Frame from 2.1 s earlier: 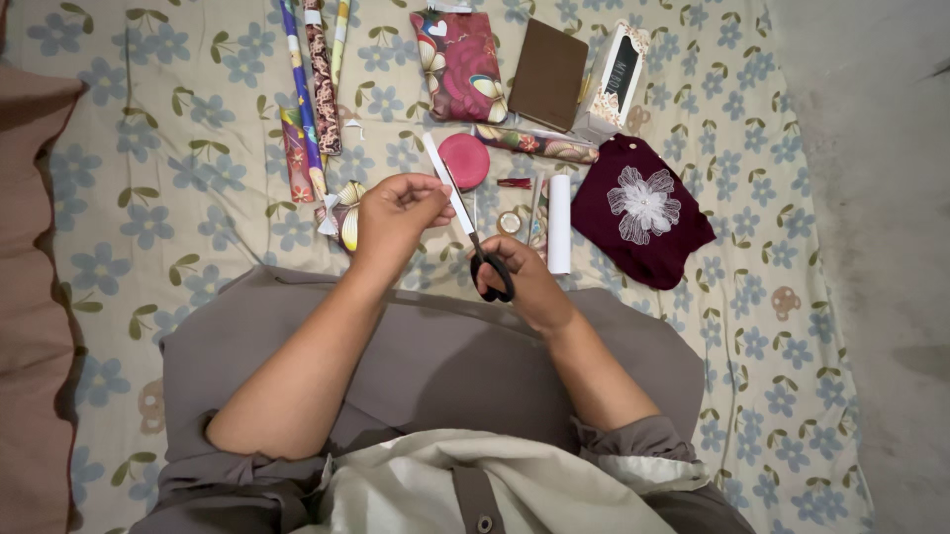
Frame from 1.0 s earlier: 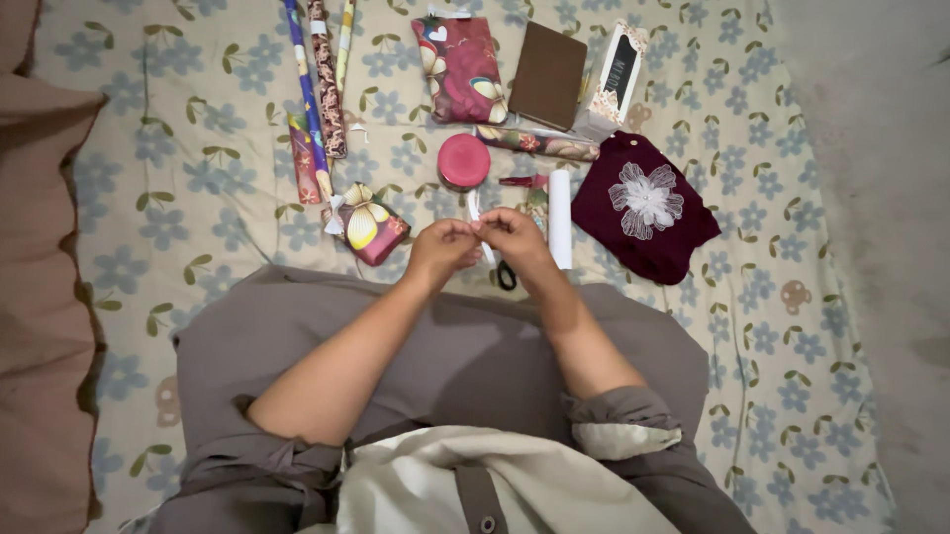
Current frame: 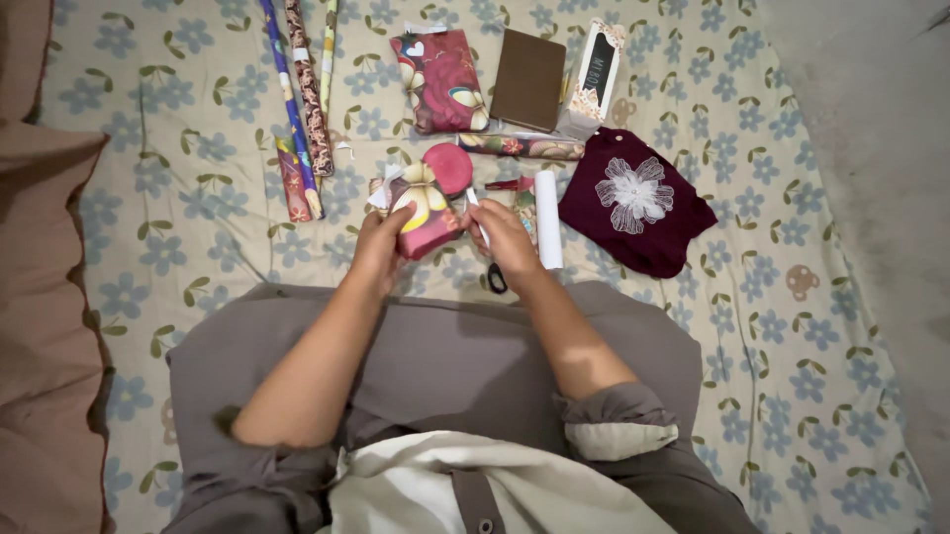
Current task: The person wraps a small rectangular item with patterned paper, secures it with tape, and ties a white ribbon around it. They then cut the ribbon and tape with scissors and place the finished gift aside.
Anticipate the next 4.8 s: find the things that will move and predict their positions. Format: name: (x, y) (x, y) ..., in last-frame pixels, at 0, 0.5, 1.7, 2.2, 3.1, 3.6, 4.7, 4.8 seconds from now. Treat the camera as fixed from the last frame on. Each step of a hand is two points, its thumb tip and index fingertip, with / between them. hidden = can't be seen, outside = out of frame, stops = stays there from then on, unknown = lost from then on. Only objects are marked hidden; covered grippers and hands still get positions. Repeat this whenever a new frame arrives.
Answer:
white paper ribbon strip: (477, 212) (501, 197) (462, 217) (453, 221) (454, 230) (453, 230) (439, 222) (439, 222)
small wrapped gift with pleated top: (420, 212) (442, 226) (458, 248) (453, 239) (452, 234) (444, 230) (419, 206) (420, 206)
left hand: (407, 209)/(401, 204) (440, 237)/(427, 209) (436, 222)/(449, 210) (437, 220)/(441, 207) (451, 226)/(442, 209) (438, 219)/(430, 203) (403, 199)/(398, 185) (401, 199)/(398, 185)
right hand: (475, 207)/(468, 225) (491, 219)/(475, 216) (476, 236)/(466, 230) stops

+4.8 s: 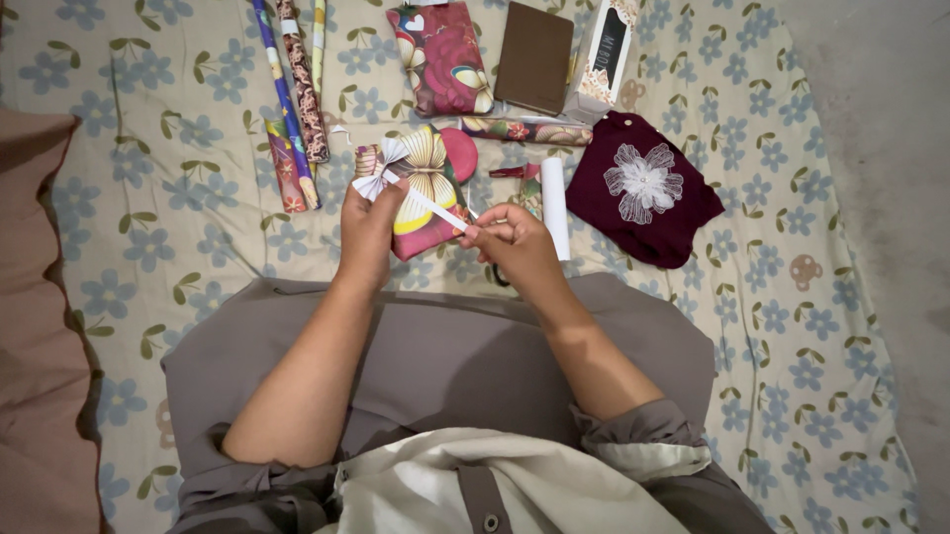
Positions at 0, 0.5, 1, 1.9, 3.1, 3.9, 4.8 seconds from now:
black-handled scissors: (499, 273) (499, 273) (499, 273) (499, 273) (492, 245) (495, 244) (461, 217)
white paper ribbon strip: (438, 209) (431, 199) (431, 205) (452, 187) (369, 201) (368, 197) (375, 182)
small wrapped gift with pleated top: (417, 193) (421, 195) (418, 198) (366, 201) (343, 242) stops
left hand: (397, 184)/(393, 169) (422, 199)/(393, 168) (442, 214)/(396, 174) (371, 189)/(337, 191) (394, 191)/(382, 184) (394, 187)/(380, 178) (396, 178)/(382, 168)
right hand: (473, 230)/(476, 223) (478, 228)/(474, 213) (482, 229)/(485, 221) (485, 200)/(479, 192) (488, 266)/(508, 247) (508, 251)/(517, 233) (453, 229)/(452, 221)

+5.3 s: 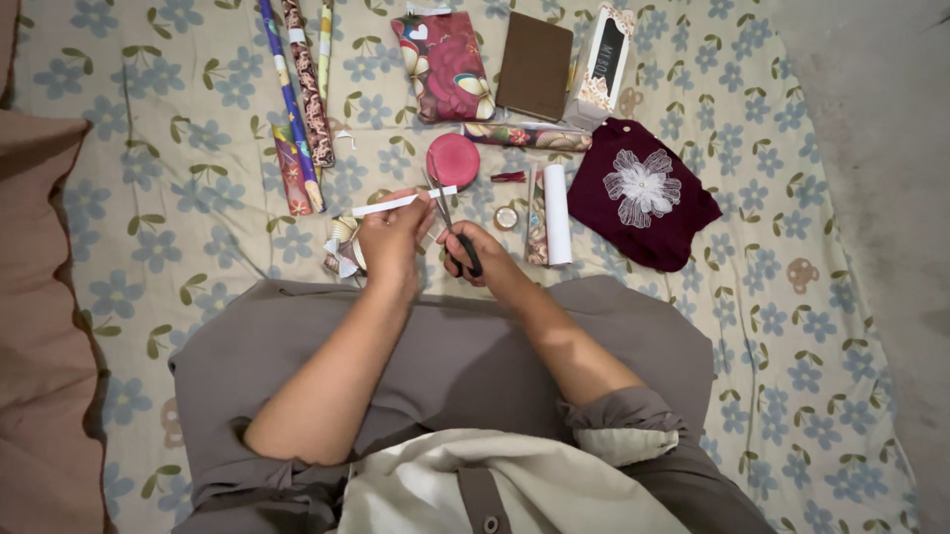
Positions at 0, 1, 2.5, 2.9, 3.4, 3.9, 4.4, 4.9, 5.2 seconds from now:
black-handled scissors: (453, 234) (448, 235) (465, 259) stops
white paper ribbon strip: (402, 200) (393, 206) (344, 184) stops
small roll of clear tape: (505, 217) (505, 217) (462, 211) (464, 197) (454, 183) (454, 181) (451, 178) (449, 202) (447, 210)
left hand: (420, 198)/(412, 191) (423, 201)/(414, 195) (459, 218)/(463, 201) (448, 198)/(452, 185) (439, 191)/(440, 177) (436, 187)/(436, 173) (438, 181)/(431, 158) (460, 203)/(461, 183) (452, 191)/(460, 184)
right hand: (450, 237)/(442, 242) (441, 244)/(438, 241) (463, 215)/(466, 220) (480, 189)/(473, 197) (475, 182)/(471, 181) (480, 182)/(474, 184) (492, 172)/(487, 175) (481, 180)/(475, 184) (489, 172)/(480, 170)

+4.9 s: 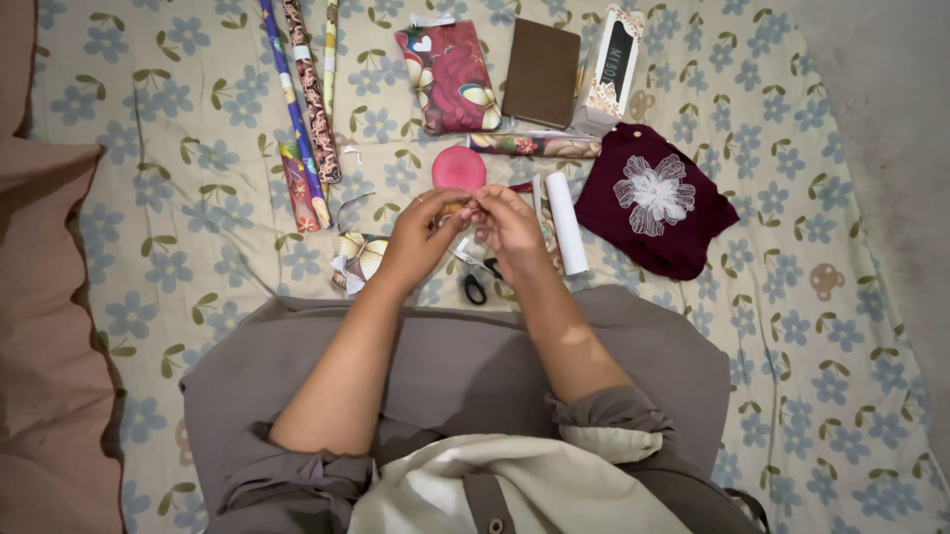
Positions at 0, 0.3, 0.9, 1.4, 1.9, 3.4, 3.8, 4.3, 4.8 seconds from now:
small roll of clear tape: (453, 217) (451, 225) (446, 233) (446, 236) (446, 236) (424, 197) (423, 195) (422, 191) (406, 201)
left hand: (463, 217)/(465, 198) (456, 206)/(464, 198) (454, 210)/(463, 218) (452, 209)/(461, 218) (451, 210)/(460, 219) (431, 196)/(429, 213) (431, 196)/(428, 210) (430, 191)/(427, 210) (416, 193)/(406, 212)
right hand: (485, 193)/(478, 198) (492, 185)/(484, 184) (469, 209)/(464, 205) (475, 197)/(463, 205) (468, 207)/(463, 200) (446, 181)/(452, 176) (446, 180)/(449, 175) (470, 162)/(486, 154) (454, 174)/(462, 170)

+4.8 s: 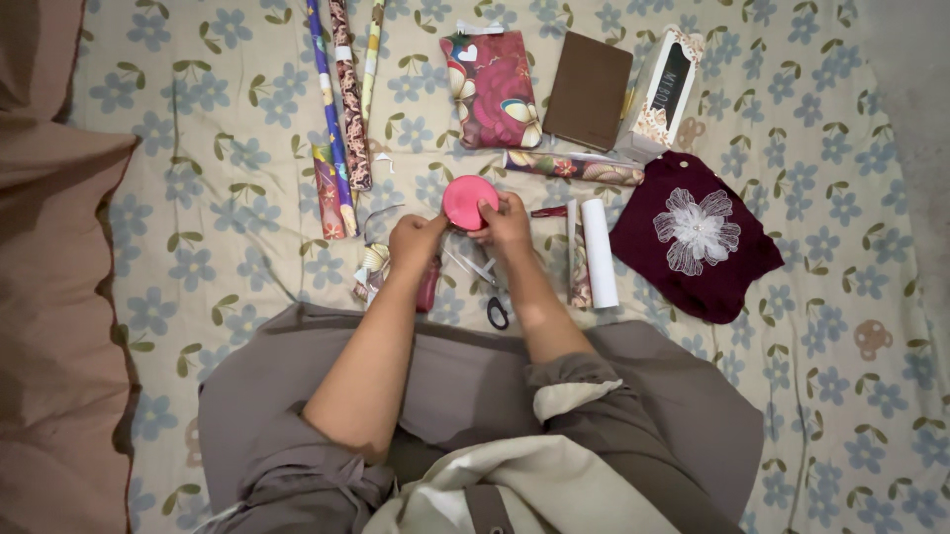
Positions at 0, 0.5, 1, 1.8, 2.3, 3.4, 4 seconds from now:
black-handled scissors: (491, 289) (491, 289) (490, 301) (513, 277) (518, 243) (492, 188) (483, 266)
left hand: (444, 217)/(432, 234) (438, 226)/(438, 231) (438, 231)/(437, 235) (441, 227)/(441, 233) (436, 224)/(439, 231) (432, 223)/(434, 238) (426, 225)/(430, 242)
right hand: (482, 200)/(489, 196) (491, 259)/(504, 253) (498, 318)/(510, 300) (518, 299)/(516, 292) (557, 228)/(503, 262) (460, 202)/(496, 199) (494, 276)/(506, 286)

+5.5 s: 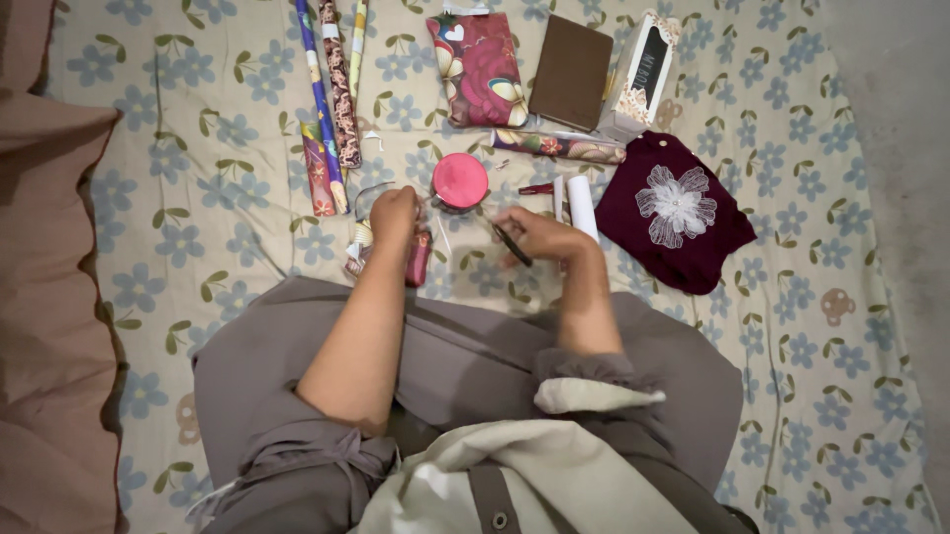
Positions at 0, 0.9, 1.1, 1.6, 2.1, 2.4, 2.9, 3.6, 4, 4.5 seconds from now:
black-handled scissors: (502, 234) (483, 271) (483, 271) (470, 259) (470, 259) (470, 259) (470, 259) (470, 259) (470, 259) (476, 271)
left hand: (410, 192)/(420, 201) (411, 193)/(418, 199) (410, 189)/(416, 194) (416, 187)/(420, 188) (425, 184)/(433, 185) (428, 186)/(437, 188) (428, 193)/(418, 196) (426, 197)/(415, 202) (428, 199)/(421, 201) (424, 197)/(427, 203)
right hand: (508, 265)/(499, 229) (505, 288)/(508, 275) (501, 277)/(512, 267) (469, 187)/(465, 192) (450, 188)/(450, 187) (449, 188)/(449, 181) (451, 188)/(466, 175) (443, 186)/(460, 174) (468, 191)/(482, 185) (497, 272)/(496, 262)

